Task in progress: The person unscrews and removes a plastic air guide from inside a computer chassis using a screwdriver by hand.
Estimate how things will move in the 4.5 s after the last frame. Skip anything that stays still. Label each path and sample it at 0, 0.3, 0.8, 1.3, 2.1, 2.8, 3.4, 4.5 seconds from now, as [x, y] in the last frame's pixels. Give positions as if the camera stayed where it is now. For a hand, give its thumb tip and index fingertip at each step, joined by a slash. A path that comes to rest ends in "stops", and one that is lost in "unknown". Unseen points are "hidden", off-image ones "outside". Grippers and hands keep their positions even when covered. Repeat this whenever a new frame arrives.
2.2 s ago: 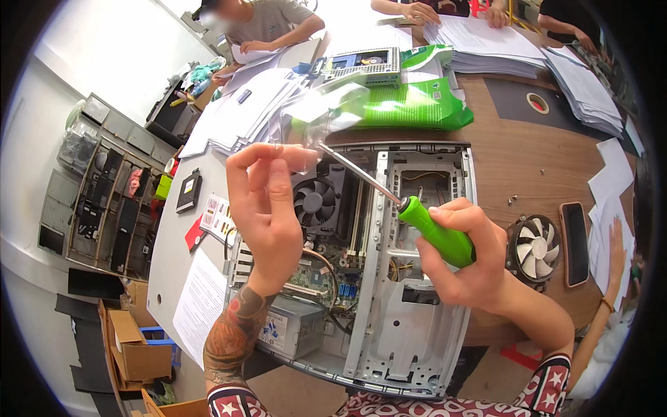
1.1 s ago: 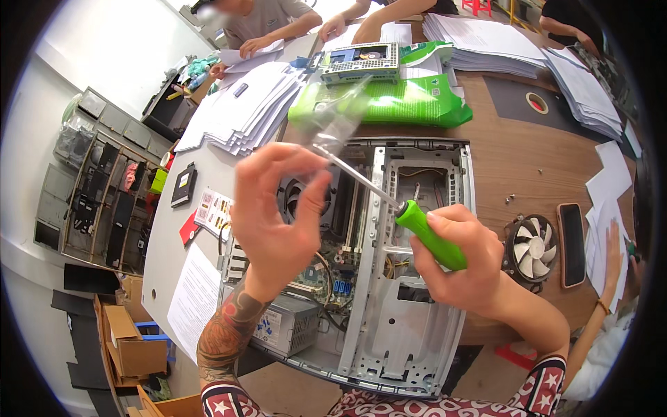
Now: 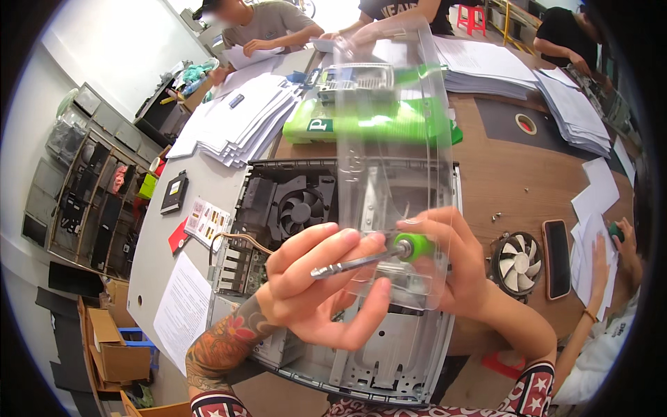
green-handled screwdriver: [404, 247] [415, 248] [423, 274] [417, 219] [418, 219] [411, 225] [405, 221] [403, 222]
clear plastic blister shell: [392, 167] [407, 181] [432, 189] [413, 160] [412, 160] [404, 160] [400, 161] [398, 166]
left hand: [365, 250]/[386, 282] [375, 256]/[397, 266] [388, 278]/[404, 306] outside outside [405, 412]/[412, 401] outside/[410, 413] outside
right hand: [417, 254]/[407, 224] [419, 265]/[415, 234] [442, 287]/[427, 264] [424, 237]/[417, 230] [426, 240]/[421, 232] [419, 242]/[415, 232] stops

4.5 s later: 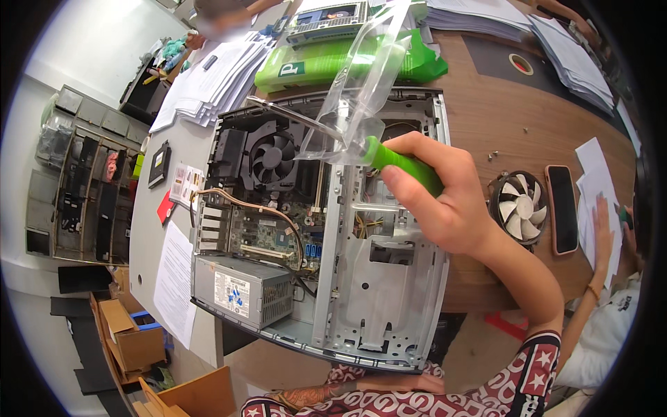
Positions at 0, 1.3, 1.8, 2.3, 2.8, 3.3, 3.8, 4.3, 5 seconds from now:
green-handled screwdriver: [373, 152] [372, 153] [376, 151] [374, 152] [368, 157] [362, 160] [351, 168] [343, 189] [352, 207]
clear plastic blister shell: [360, 89] [359, 93] [362, 92] [362, 88] [362, 91] [315, 126] [270, 235] [305, 252] [315, 216]
left hand: [405, 393]/[416, 381] [403, 396]/[417, 385] [403, 393]/[418, 382] [401, 391]/[417, 380] [381, 402]/[402, 390] [284, 197]/[294, 169] [307, 181]/[340, 151] [275, 211]/[335, 152] [339, 267]/[337, 206]
right hand: [389, 176]/[388, 167] [389, 175]/[388, 166] [391, 174]/[388, 165] [390, 175]/[387, 165] [385, 182]/[386, 165] [374, 181]/[377, 153] [387, 186]/[372, 164] [386, 201]/[370, 180] [392, 200]/[389, 182]

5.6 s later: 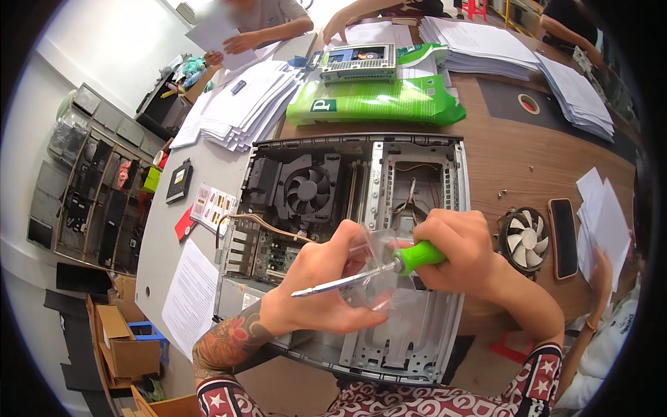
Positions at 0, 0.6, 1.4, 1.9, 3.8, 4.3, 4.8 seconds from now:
green-handled screwdriver: [404, 262] [413, 258] [410, 247] [402, 259] [417, 234] [419, 219] [416, 218]
clear plastic blister shell: [373, 273] [387, 278] [356, 254] [375, 271] [336, 243] [239, 212] [255, 218]
left hand: [381, 300]/[367, 247] [394, 305]/[364, 242] [369, 294]/[335, 238] [392, 303]/[358, 252] [365, 280]/[322, 231] [204, 215]/[285, 209] [224, 229]/[302, 218]
right hand: [402, 252]/[422, 242] [406, 254]/[419, 244] [404, 256]/[412, 231] [405, 271]/[400, 240] [428, 231]/[423, 234] [435, 216]/[428, 222] [428, 219]/[423, 220]

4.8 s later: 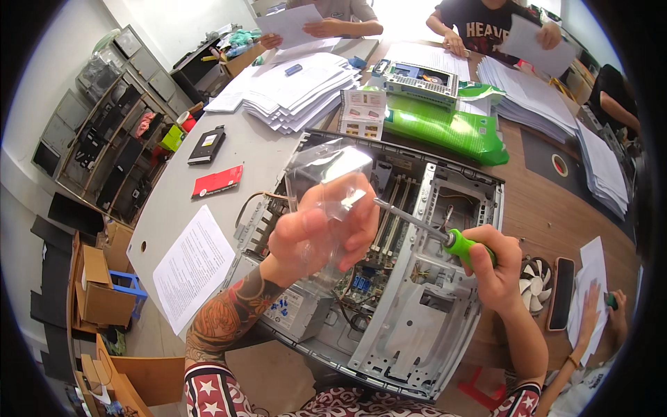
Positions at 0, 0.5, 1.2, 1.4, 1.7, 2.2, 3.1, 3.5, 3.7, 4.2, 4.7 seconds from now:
green-handled screwdriver: [455, 242] [454, 244] [451, 248] [451, 248] [448, 248] [435, 255] [397, 252] [395, 257] [394, 260] [399, 257] [399, 269]
clear plastic blister shell: [327, 203] [340, 206] [360, 214] [361, 212] [363, 215] [393, 246] [364, 229] [366, 233] [367, 238] [370, 238] [373, 260]
left hand: [307, 206]/[363, 216] [343, 237]/[373, 208] [380, 264]/[357, 219] [381, 266]/[358, 218] [375, 270]/[360, 220] [399, 288]/[384, 243] [373, 287]/[383, 217] [369, 309]/[385, 219] [368, 315]/[386, 221] [375, 295]/[375, 246] [380, 307]/[378, 246]
right hand: [468, 246]/[460, 246] [466, 248]/[461, 245] [457, 261]/[461, 245] [456, 264]/[464, 244] [450, 265]/[461, 242] [437, 274]/[454, 244] [435, 280]/[461, 248] [429, 292]/[454, 254] [429, 300]/[450, 259] [432, 300]/[461, 257] [443, 296]/[452, 257]

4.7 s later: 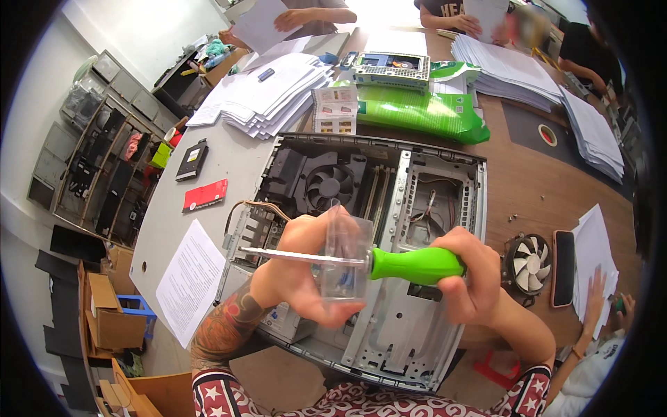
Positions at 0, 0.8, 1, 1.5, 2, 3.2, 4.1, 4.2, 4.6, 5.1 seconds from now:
green-handled screwdriver: [376, 264] [431, 249] [434, 250] [433, 257] [428, 268] [440, 203] [430, 210] [429, 210] [415, 213] [402, 233]
clear plastic blister shell: [347, 257] [395, 283] [395, 283] [399, 285] [400, 292] [247, 207] [287, 205] [291, 205] [289, 195] [285, 195]
left hand: [360, 304]/[351, 243] [393, 288]/[361, 243] [393, 293]/[362, 244] [402, 293]/[368, 253] [399, 298]/[371, 256] [215, 233]/[293, 205] [279, 235]/[331, 213] [286, 237]/[332, 204] [308, 227]/[313, 194] [290, 219]/[311, 197]
right hand: [425, 287]/[432, 246] [461, 226]/[436, 206] [463, 223]/[438, 211] [466, 225]/[439, 212] [461, 231]/[436, 226] [491, 199]/[463, 194] [485, 204]/[460, 196] [484, 205]/[460, 195] [443, 245]/[449, 205] [432, 265]/[436, 242]

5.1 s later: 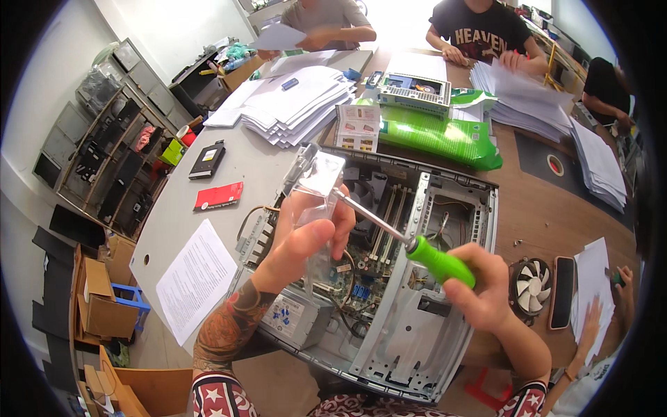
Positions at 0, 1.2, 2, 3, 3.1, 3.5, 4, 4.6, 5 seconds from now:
green-handled screwdriver: [418, 249] [434, 267] [422, 273] [420, 266] [417, 265] [403, 248] [437, 246] [396, 256] [416, 249]
clear plastic blister shell: [317, 203] [337, 230] [350, 240] [351, 243] [352, 229] [356, 199] [364, 230] [330, 206] [351, 203]
left hand: [325, 226]/[337, 208] [319, 299]/[354, 264] [346, 286]/[350, 263] [346, 296]/[354, 263] [352, 281]/[361, 259] [372, 227]/[369, 205] [366, 280]/[369, 247] [328, 241]/[348, 223] [363, 241]/[367, 210]
right hand: [444, 280]/[448, 259] [455, 280]/[450, 273] [433, 294]/[444, 270] [431, 291]/[444, 267] [423, 295]/[435, 272] [413, 329]/[420, 289] [498, 262]/[466, 247] [410, 325]/[417, 309] [439, 314]/[442, 306]

